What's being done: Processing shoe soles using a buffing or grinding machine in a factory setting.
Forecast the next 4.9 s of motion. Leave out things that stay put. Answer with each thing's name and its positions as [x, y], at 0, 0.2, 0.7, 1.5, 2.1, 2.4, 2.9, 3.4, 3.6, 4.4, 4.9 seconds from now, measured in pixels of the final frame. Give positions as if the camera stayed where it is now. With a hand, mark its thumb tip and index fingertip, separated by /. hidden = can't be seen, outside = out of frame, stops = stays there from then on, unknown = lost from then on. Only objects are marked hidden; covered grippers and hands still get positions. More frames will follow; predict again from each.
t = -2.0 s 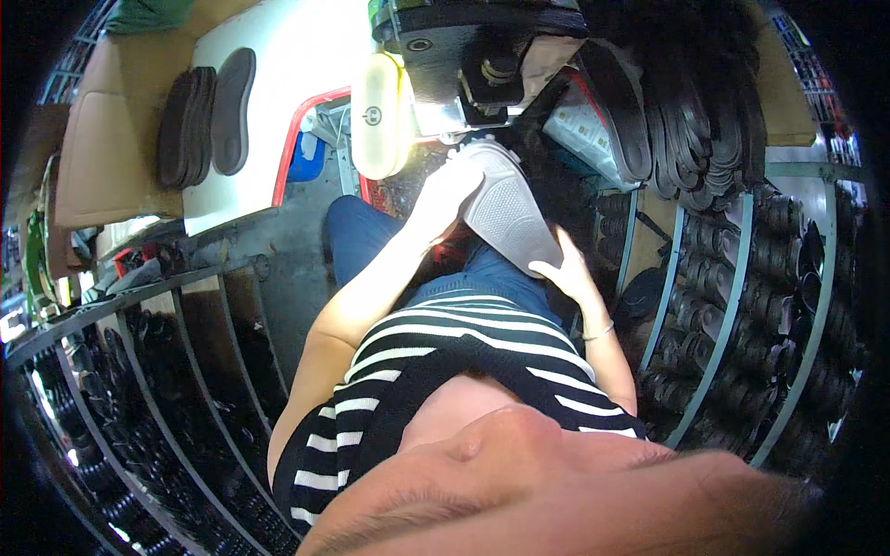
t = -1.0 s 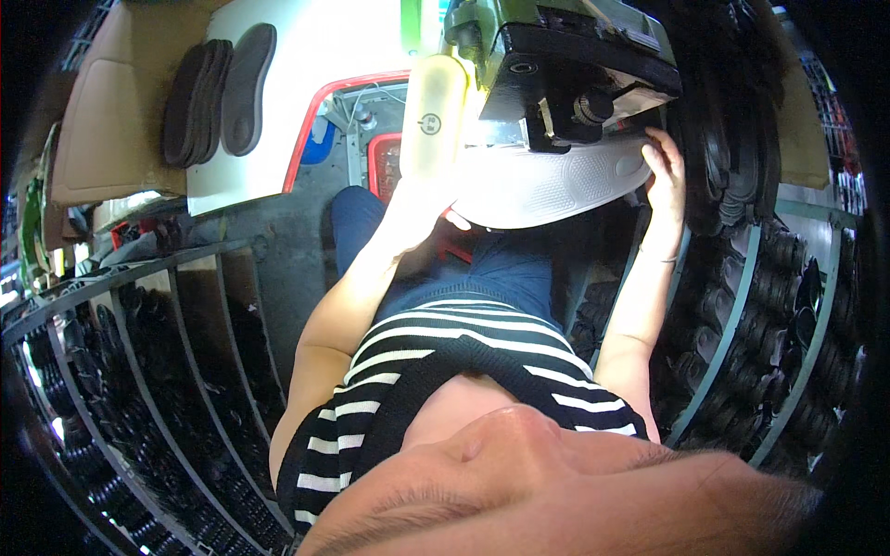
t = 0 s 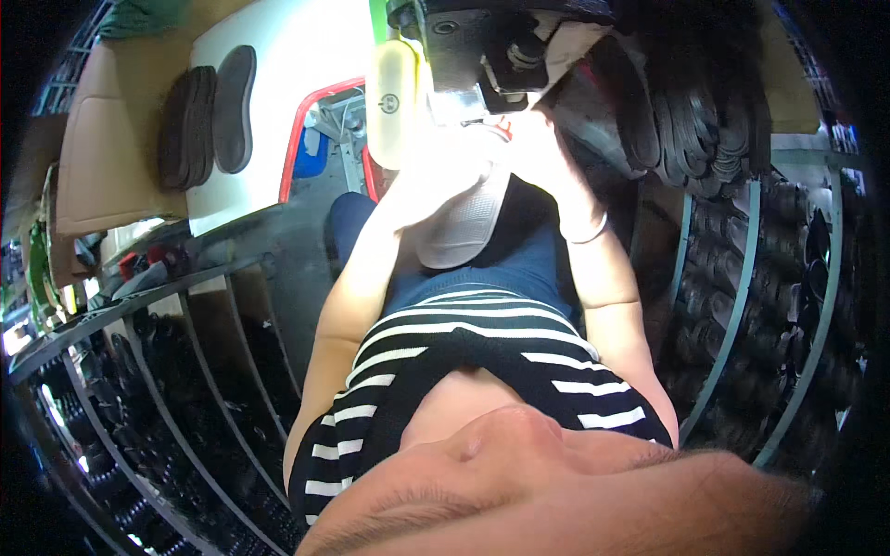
dark rubber shoe sole: [467, 206] [489, 194] [527, 156] [507, 179] [479, 184] [279, 137] [162, 135] [178, 117] stops
dark rubber shoe sole: [629, 103] [629, 103] [629, 103] [629, 103] [635, 101] [638, 101] [643, 100] [628, 96] [591, 137] [504, 187] [527, 170]
left hand: [477, 181]/[478, 148] [477, 143]/[477, 140] [453, 156]/[451, 143] [371, 223]/[381, 210] [451, 240]/[451, 237] [303, 216]/[302, 205] [145, 186]/[151, 177] [364, 174]/[361, 153] [447, 173]/[449, 157] [497, 141]/[488, 133] [451, 164]/[450, 151]
right hand: [484, 140]/[487, 135] [485, 243]/[485, 216] [629, 151]/[629, 142] [525, 138]/[522, 121] [451, 139]/[474, 128] [616, 107]/[632, 100] [639, 146]/[651, 150] [639, 160]/[643, 157] [639, 200]/[637, 182] [491, 252]/[488, 244] [605, 189]/[604, 175]

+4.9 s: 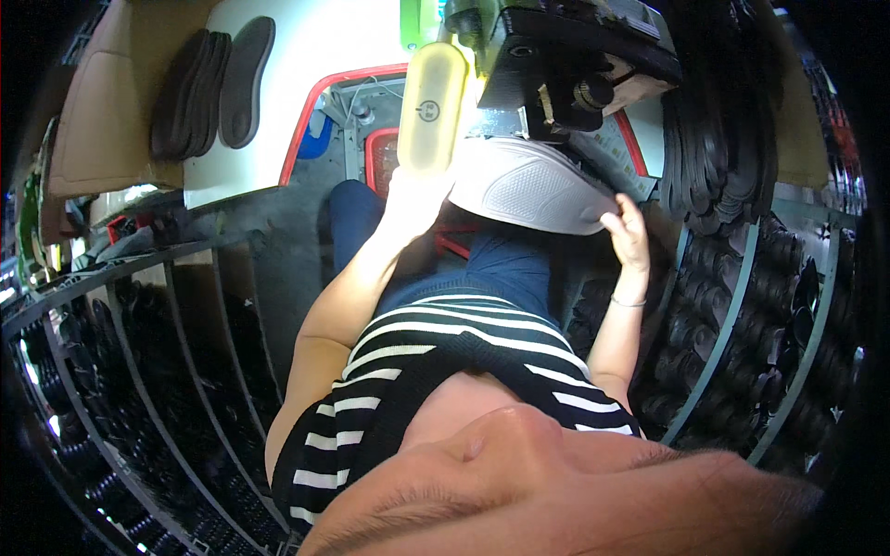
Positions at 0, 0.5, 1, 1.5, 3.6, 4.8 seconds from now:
dark rubber shoe sole: [526, 186] [489, 185] [461, 209] [502, 215] [144, 110] [162, 94]
left hand: [449, 172]/[450, 157] [383, 198]/[399, 193] [413, 233]/[419, 215] [482, 161]/[474, 149] [131, 155]/[132, 159] [518, 200]/[520, 162]
right hand: [601, 216]/[602, 202] [591, 151]/[591, 133] [497, 157]/[506, 144] [515, 274]/[511, 259] [554, 197]/[558, 190] [625, 234]/[618, 221]

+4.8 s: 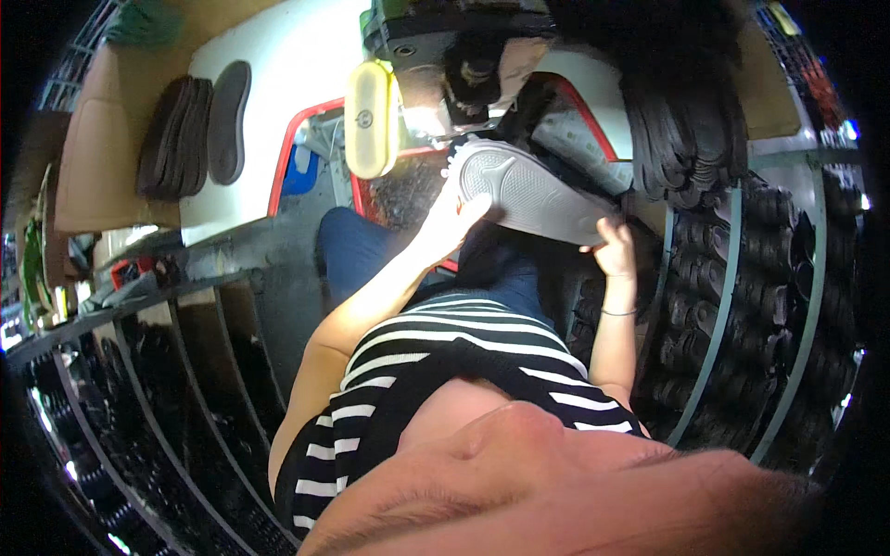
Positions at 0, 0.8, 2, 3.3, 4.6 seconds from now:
dark rubber shoe sole: [535, 197] [456, 211] [392, 200] [493, 170] [191, 167]
left hand: [486, 201]/[484, 167] [455, 168]/[447, 162] [316, 219]/[324, 203] [404, 190]/[412, 186] [211, 229]/[217, 221]
right hand: [601, 220]/[593, 209] [469, 282]/[467, 273] [478, 155]/[474, 141] [597, 143]/[598, 131] [660, 103]/[679, 98]

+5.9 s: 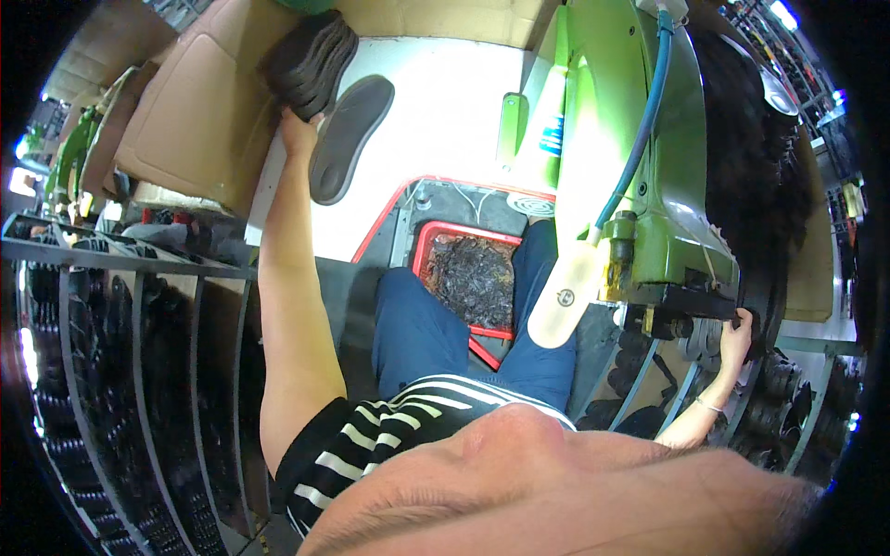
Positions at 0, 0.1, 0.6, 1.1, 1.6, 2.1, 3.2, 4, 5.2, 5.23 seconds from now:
dark rubber shoe sole: [755, 271] [753, 270] [741, 323] [577, 352] [555, 361] [561, 351] [603, 328] [533, 336] [566, 326] [563, 326]
left hand: [323, 115]/[291, 102] [313, 110]/[284, 97] [498, 276]/[496, 253] [561, 331]/[568, 296] [515, 311]/[523, 303] [525, 345]/[532, 309] [521, 303]/[528, 304] [452, 334]/[459, 318] [464, 295]/[472, 268] [458, 295]/[464, 267]
right hand: [725, 307]/[738, 313] [726, 305]/[738, 311] [756, 377]/[769, 372] [556, 382]/[556, 367] [538, 389]/[537, 377] [547, 383]/[546, 370] [680, 302]/[679, 285] [575, 303]/[575, 291] [646, 309]/[651, 295] [642, 310]/[646, 296]

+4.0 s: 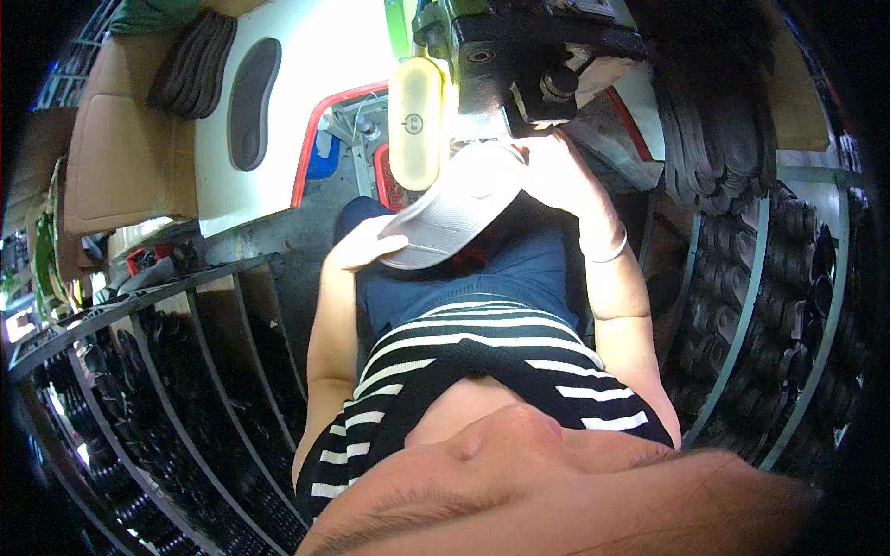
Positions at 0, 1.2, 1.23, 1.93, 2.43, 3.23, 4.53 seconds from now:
dark rubber shoe sole: [453, 206] [492, 180] [488, 181] [448, 208] [194, 117] [188, 104] [203, 176]
dark rubber shoe sole: hidden hidden hidden hidden [673, 118] [681, 133] [537, 200]
left hand: [406, 240]/[412, 223] [392, 195]/[397, 168] [387, 198]/[390, 170] [429, 267]/[432, 248] [200, 173]/[203, 163] [173, 164]/[179, 156] [505, 185]/[507, 165]
right hand: [505, 161]/[502, 150] [600, 149]/[602, 134] [594, 151]/[595, 136] [470, 155]/[479, 142] [687, 138]/[701, 131] [693, 163]/[715, 157] [551, 257]/[554, 236]

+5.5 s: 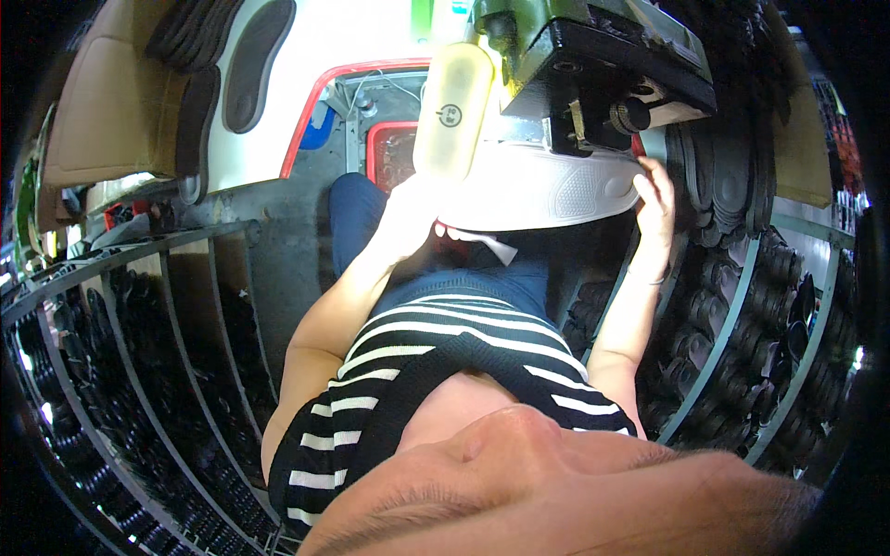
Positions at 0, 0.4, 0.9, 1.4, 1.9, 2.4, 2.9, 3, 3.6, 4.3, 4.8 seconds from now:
dark rubber shoe sole: [535, 189] [479, 187] [484, 219] [517, 212] [547, 178] [450, 191] [422, 185] [314, 151] [190, 137] stops
dark rubber shoe sole: hidden hidden hidden hidden hidden hidden hidden hidden [691, 152] [526, 216] [497, 211]
left hand: [446, 191]/[456, 194] [368, 200]/[383, 195] [482, 200]/[490, 176] [486, 168]/[481, 147] [441, 180]/[452, 177] [350, 196]/[362, 182] [379, 241]/[384, 232] [301, 227]/[302, 217] [175, 193]/[176, 200] [504, 188]/[511, 160] [483, 163]/[479, 152]
right hand: [634, 178]/[634, 161] [576, 160]/[578, 139] [511, 154]/[514, 144] [551, 262]/[552, 254] [651, 137]/[651, 115] [547, 157]/[551, 149] [518, 159]/[535, 157] [590, 155]/[603, 147] [685, 167]/[711, 172] [536, 270]/[553, 233] [510, 275]/[507, 258]

